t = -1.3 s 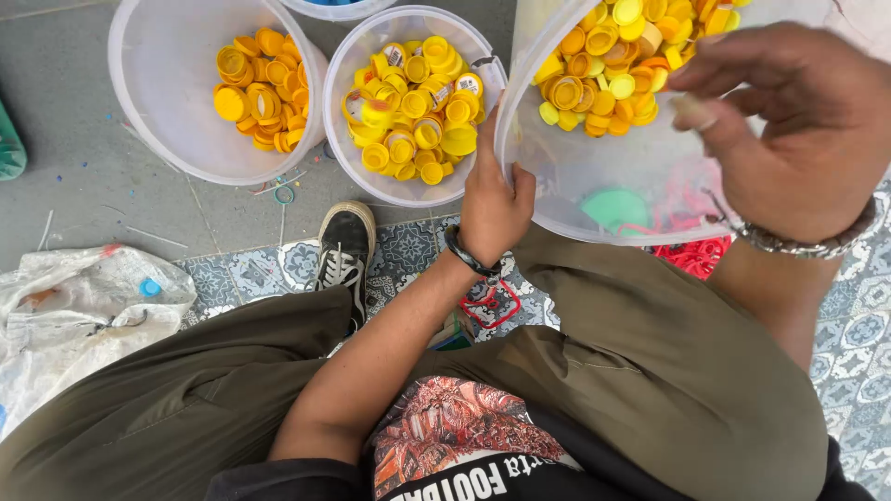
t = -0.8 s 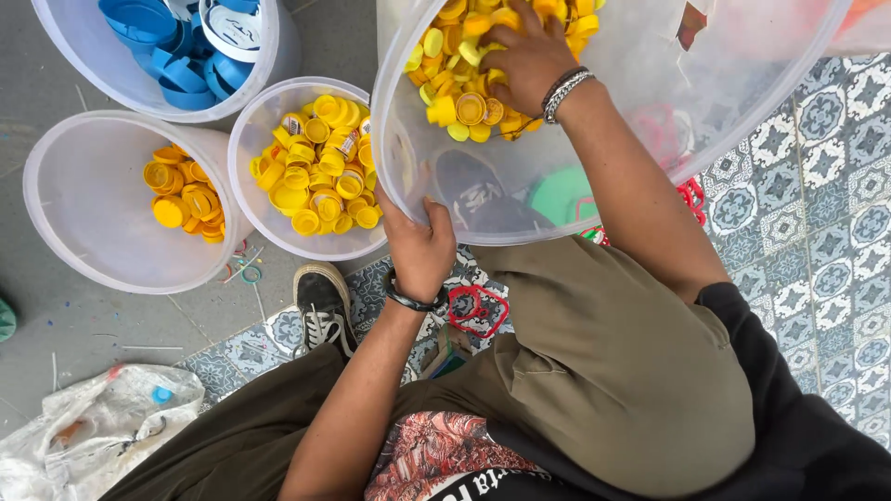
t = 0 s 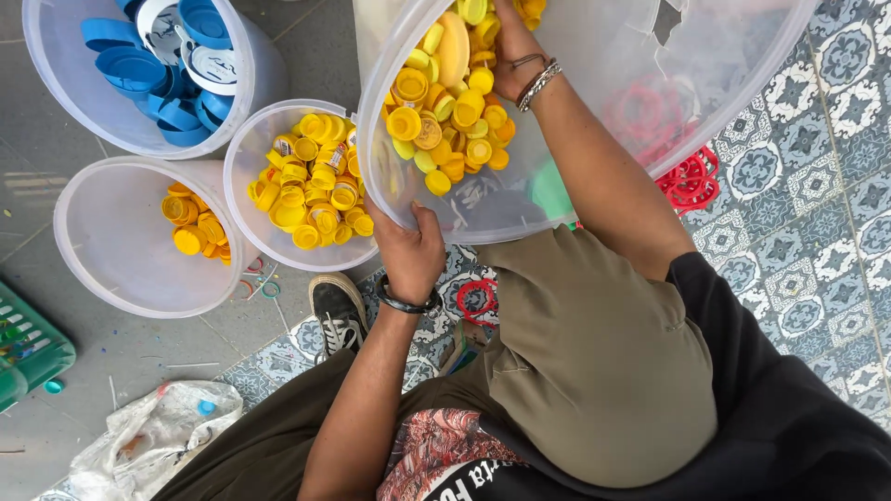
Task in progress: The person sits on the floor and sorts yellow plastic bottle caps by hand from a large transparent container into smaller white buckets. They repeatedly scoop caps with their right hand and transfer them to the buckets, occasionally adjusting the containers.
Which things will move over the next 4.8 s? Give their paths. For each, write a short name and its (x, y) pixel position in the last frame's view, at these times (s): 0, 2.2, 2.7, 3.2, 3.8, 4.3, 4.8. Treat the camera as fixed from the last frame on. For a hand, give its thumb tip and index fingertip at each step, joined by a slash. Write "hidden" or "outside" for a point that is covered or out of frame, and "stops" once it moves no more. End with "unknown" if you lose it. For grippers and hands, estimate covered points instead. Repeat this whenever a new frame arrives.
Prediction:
large transparent container: (571, 90) (572, 92) (572, 94) (572, 94) (589, 79) (578, 95) (577, 92)
left hand: (417, 206)/(382, 177) (422, 216)/(390, 179) (423, 219)/(394, 184) (425, 211)/(392, 179) (444, 243)/(437, 208) (421, 222)/(388, 186) (421, 219)/(394, 187)

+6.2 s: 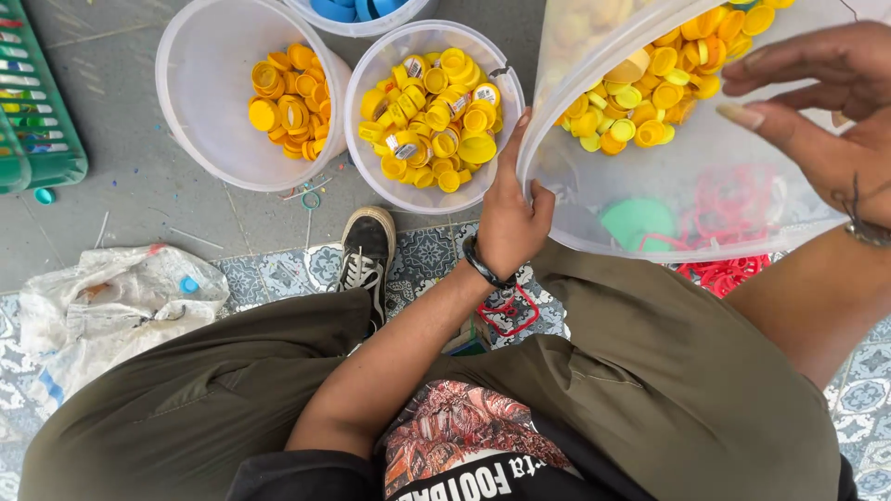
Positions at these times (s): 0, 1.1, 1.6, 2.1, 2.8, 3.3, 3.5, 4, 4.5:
large transparent container: (703, 118) (682, 92) (688, 95) (684, 105) (673, 100) (695, 101) (709, 104) (666, 113) (706, 121)
yellow cap with barcode sticker: hidden hidden hidden hidden hidden hidden (649, 55) (382, 92) (382, 92)
left hand: (534, 189)/(518, 117) (494, 185)/(503, 138) (495, 183)/(493, 135) (496, 181)/(470, 133) (487, 184)/(493, 135) (499, 183)/(473, 126) (501, 178)/(484, 124) (513, 180)/(484, 124) (508, 175)/(485, 128)

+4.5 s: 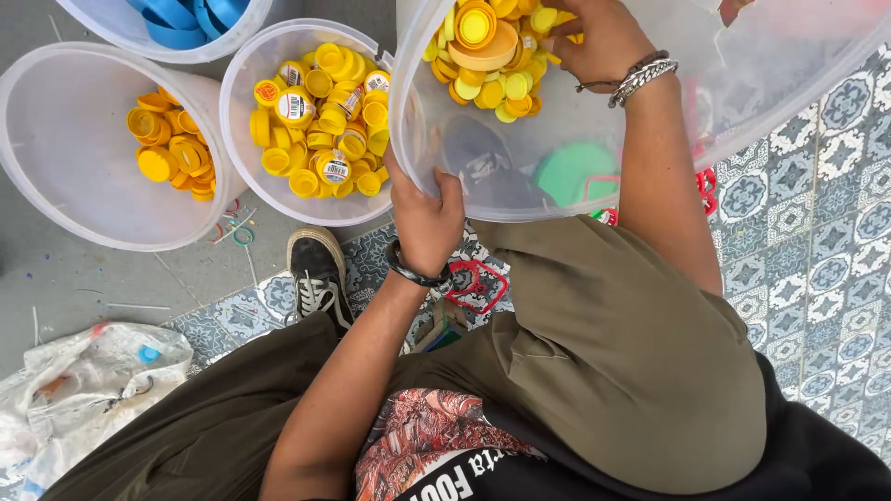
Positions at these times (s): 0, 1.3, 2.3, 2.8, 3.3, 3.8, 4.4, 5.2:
large transparent container: (620, 84) (613, 63) (610, 82) (613, 85) (612, 82) (600, 80) (619, 72) (590, 105)
yellow cap with black and white label: hidden (447, 208) (282, 178) stops
left hand: (440, 172)/(405, 128) (440, 168)/(399, 127) (437, 171)/(408, 129) (438, 170)/(409, 131) (439, 174)/(406, 135) (432, 184)/(395, 138) (433, 182)/(398, 136) (458, 201)/(412, 148)
right hand: (548, 57)/(539, 19) (514, 228)/(462, 147) outside/(543, 6) (530, 104)/(542, 88) unknown

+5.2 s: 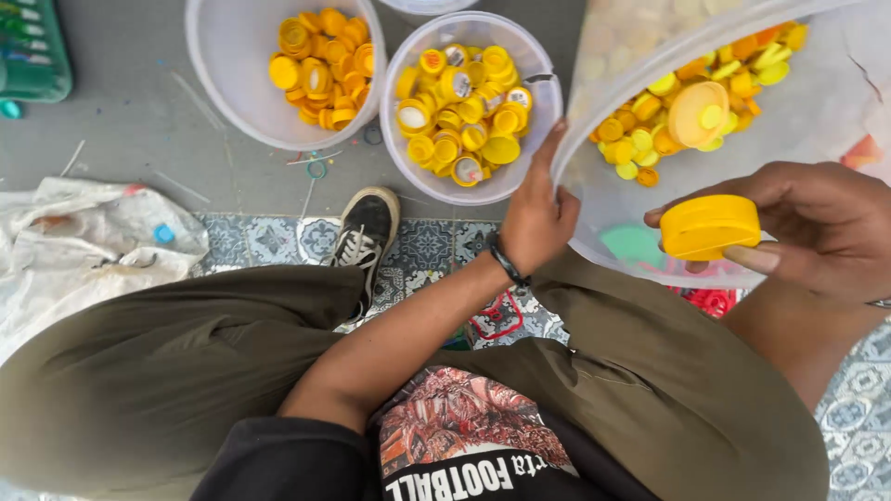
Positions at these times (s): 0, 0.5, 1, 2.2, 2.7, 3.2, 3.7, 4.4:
large transparent container: (731, 139) (720, 133) (707, 137) (702, 144) (625, 91) (669, 142) (719, 165) (715, 166)
wide pale yellow lid: (699, 114) (699, 114) (676, 97) (723, 98) (845, 226) (750, 239) stops
large deep yellow cap: (710, 227) (467, 131) (430, 115) stops
left hand: (553, 189)/(543, 120) (570, 209)/(574, 192) (531, 185)/(520, 114) (524, 178)/(514, 120) (522, 165)/(510, 96) (536, 188)/(564, 149) (540, 187)/(528, 138) (539, 190)/(530, 142)
right hand: (734, 240)/(705, 210) (450, 158)/(428, 100) (664, 142)/(676, 114) (729, 94)/(734, 71) (805, 241)/(838, 241) (869, 180)/(876, 189) (652, 87)/(666, 69) (609, 89)/(628, 84)

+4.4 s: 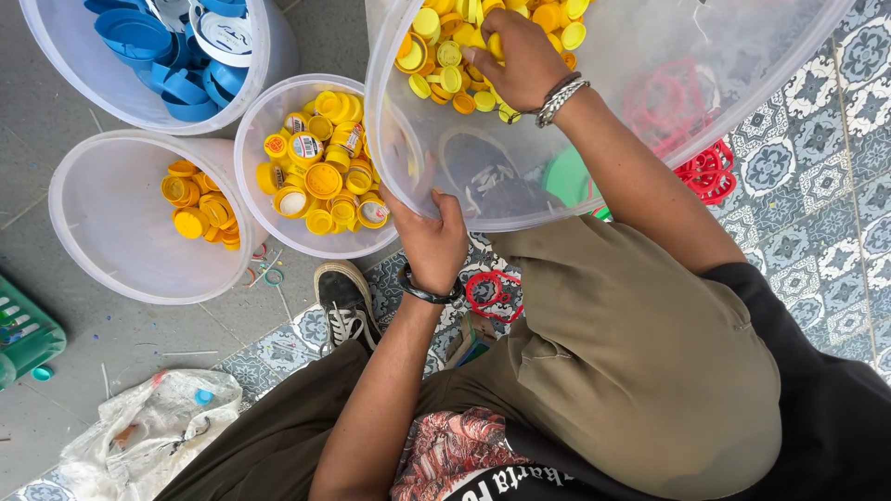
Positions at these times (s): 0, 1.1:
right hand: (472, 59)/(490, 42) (520, 16)/(534, 2)

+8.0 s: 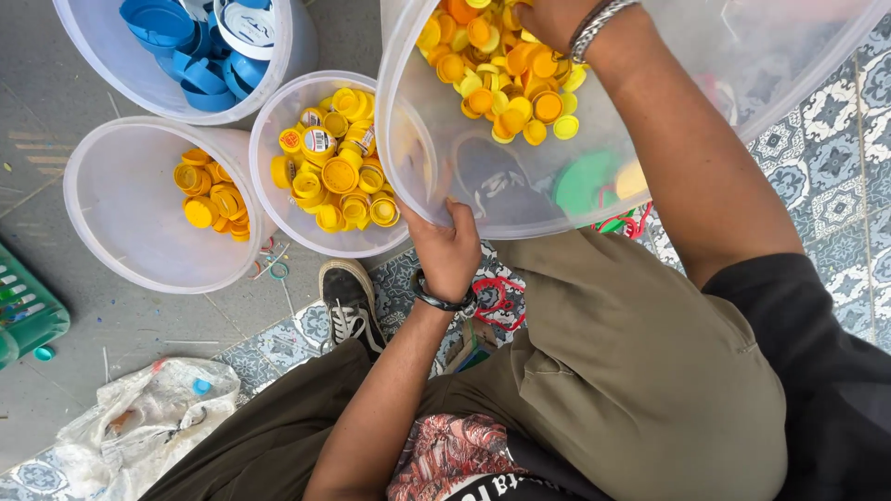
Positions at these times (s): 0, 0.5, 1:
left hand: (455, 201)/(421, 159) (454, 209)/(437, 164) (453, 210)/(446, 163)

